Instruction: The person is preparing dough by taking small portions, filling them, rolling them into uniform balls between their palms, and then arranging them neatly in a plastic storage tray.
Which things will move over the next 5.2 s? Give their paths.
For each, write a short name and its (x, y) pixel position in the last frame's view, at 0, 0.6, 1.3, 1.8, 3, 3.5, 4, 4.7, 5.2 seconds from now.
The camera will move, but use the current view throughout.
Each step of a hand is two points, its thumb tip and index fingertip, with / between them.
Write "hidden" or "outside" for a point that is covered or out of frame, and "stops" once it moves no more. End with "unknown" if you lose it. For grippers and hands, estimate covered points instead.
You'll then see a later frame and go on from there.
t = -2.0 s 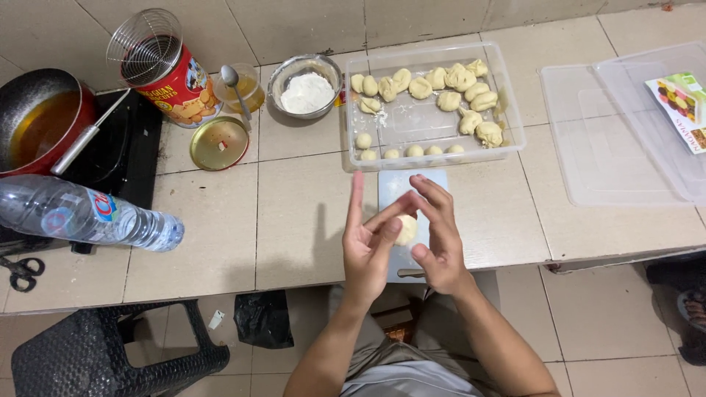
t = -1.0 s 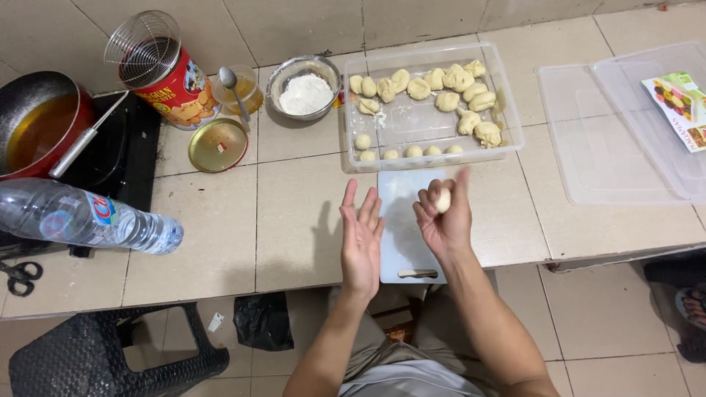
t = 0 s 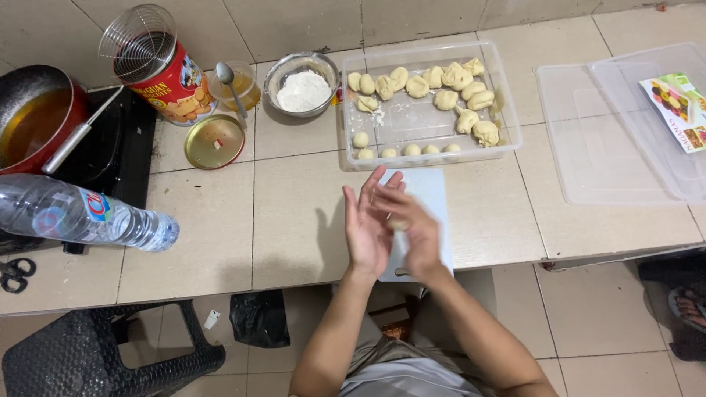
smooth round dough ball: (397, 222) (412, 250) (410, 240) (426, 228) (440, 235) (404, 234) (419, 137) (395, 136) (383, 136)
left hand: (343, 189)/(381, 165) (360, 220)/(372, 172) (324, 223)/(352, 159) (370, 226)/(416, 170) (376, 249)/(449, 191) (307, 228)/(309, 165) (337, 208)/(356, 190) (339, 209)/(365, 201) (338, 208)/(365, 200)
right hand: (404, 213)/(373, 213) (437, 283)/(431, 196) (449, 243)/(444, 166) (513, 217)/(506, 136) (550, 232)/(517, 147) (386, 218)/(372, 212) (407, 139)/(403, 135) (385, 144)/(379, 136) (383, 126)/(378, 116)

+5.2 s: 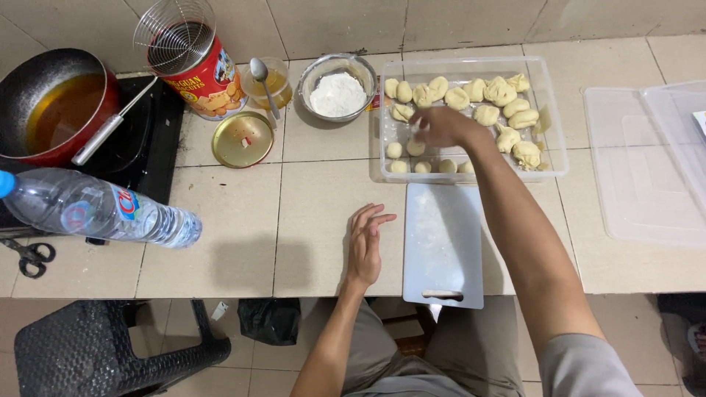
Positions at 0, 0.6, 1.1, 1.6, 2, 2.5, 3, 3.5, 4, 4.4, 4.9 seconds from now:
lumpy dough piece: (402, 112) (402, 112) (402, 112) (402, 112) (402, 112) (402, 112) (427, 106) (458, 98) (464, 204) (452, 205) (468, 205)
left hand: (370, 225)/(395, 217) (366, 226)/(394, 218) (364, 224)/(392, 219) (363, 222)/(390, 219) (362, 222)/(389, 219) (364, 223)/(388, 218) (358, 222)/(388, 219) (350, 219)/(382, 218) (386, 219)/(411, 217) (444, 213)/(433, 188) (422, 207)/(427, 193)
right hand: (417, 138)/(412, 127) (394, 125)/(396, 112) (412, 163)/(405, 144) (419, 147)/(415, 142) (418, 156)/(413, 145) (402, 118)/(400, 104) (396, 124)/(395, 113) (466, 84)/(453, 97) (471, 175)/(456, 179) (484, 183)/(438, 188) (478, 176)/(463, 213)

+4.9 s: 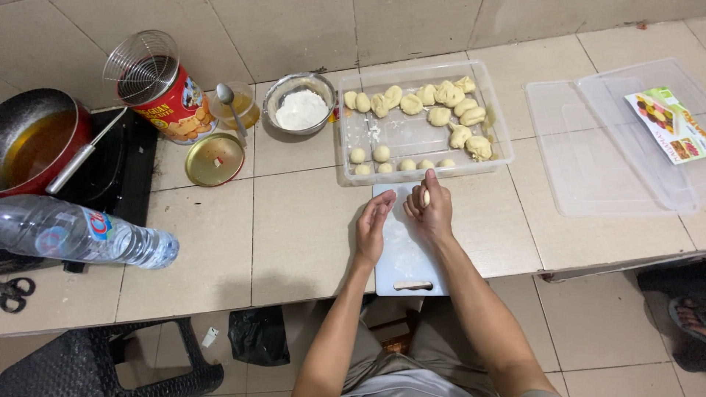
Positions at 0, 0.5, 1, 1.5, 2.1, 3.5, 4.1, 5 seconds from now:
right hand: (431, 170)/(422, 205) (447, 173)/(426, 208) (421, 178)/(405, 176) (416, 186)/(414, 168) (430, 186)/(404, 177) (421, 191)/(418, 177) (454, 177)/(430, 193) (420, 183)/(419, 165)

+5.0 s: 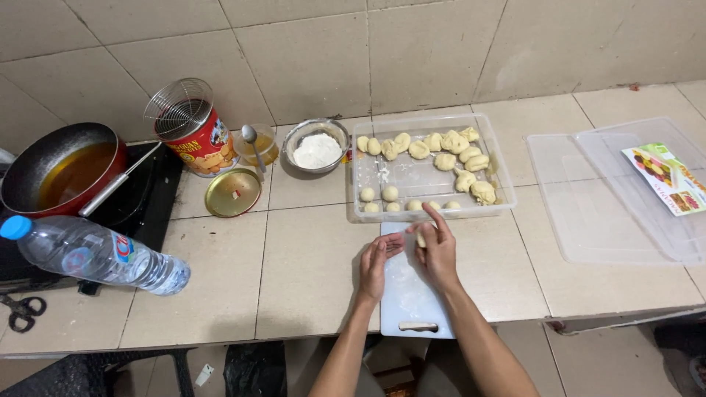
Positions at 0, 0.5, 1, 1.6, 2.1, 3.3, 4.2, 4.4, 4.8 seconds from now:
lumpy dough piece: (421, 238) hidden hidden hidden (413, 239) (394, 246) (390, 250) (396, 249) (395, 246)
left hand: (381, 239)/(399, 235) (380, 239)/(399, 234) (380, 239)/(398, 235) (381, 239)/(399, 235) (397, 247)/(393, 227) stops
right hand: (424, 223)/(424, 205) (422, 225)/(411, 235) (460, 215)/(446, 248) (468, 215)/(447, 248) (416, 227)/(406, 222) (396, 266)/(394, 218) (391, 267)/(389, 235) (397, 255)/(390, 236) (395, 257)/(393, 241)

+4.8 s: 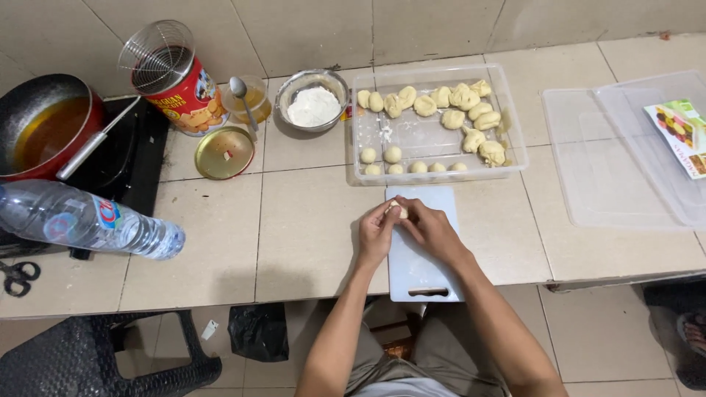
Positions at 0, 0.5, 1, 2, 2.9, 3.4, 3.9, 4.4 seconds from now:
left hand: (396, 208)/(398, 196) (402, 213)/(394, 188) (408, 215)/(376, 178) (408, 214)/(395, 188) (398, 208)/(396, 201) (399, 210)/(397, 193) (391, 207)/(392, 199) (408, 216)/(404, 193)
right hand: (399, 221)/(397, 204) (398, 212)/(397, 210) (404, 212)/(398, 203) (408, 210)/(404, 198) (401, 217)/(395, 208) (402, 211)/(401, 205) (397, 217)/(398, 206) (405, 217)/(395, 205)

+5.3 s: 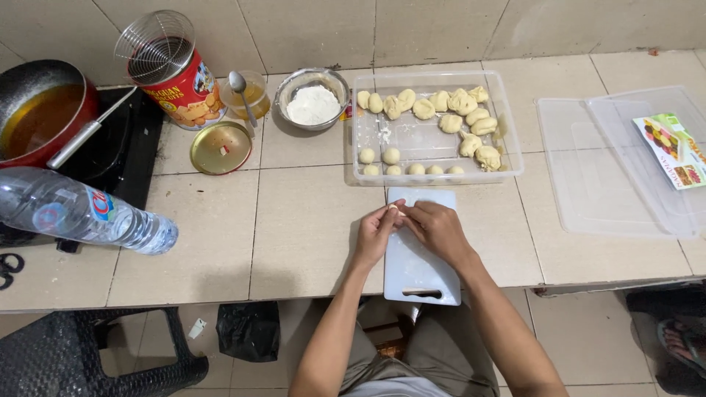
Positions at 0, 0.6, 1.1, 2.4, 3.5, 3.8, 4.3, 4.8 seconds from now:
lumpy dough piece: (397, 211) (437, 210) (437, 211) (453, 210) (458, 206) (467, 211) (448, 211) (450, 214)
left hand: (396, 208)/(404, 202) (373, 211)/(403, 196) (367, 207)/(398, 193) (357, 207)/(401, 197) (359, 207)/(402, 198) (359, 207)/(402, 198) (365, 206)/(402, 198) (368, 206)/(403, 198)
right hand: (401, 216)/(402, 213) (425, 203)/(419, 196) (448, 184)/(436, 182) (496, 190)/(457, 214) (471, 188)/(447, 193) (507, 195)/(462, 214) (457, 189)/(450, 185) (458, 186)/(453, 212)

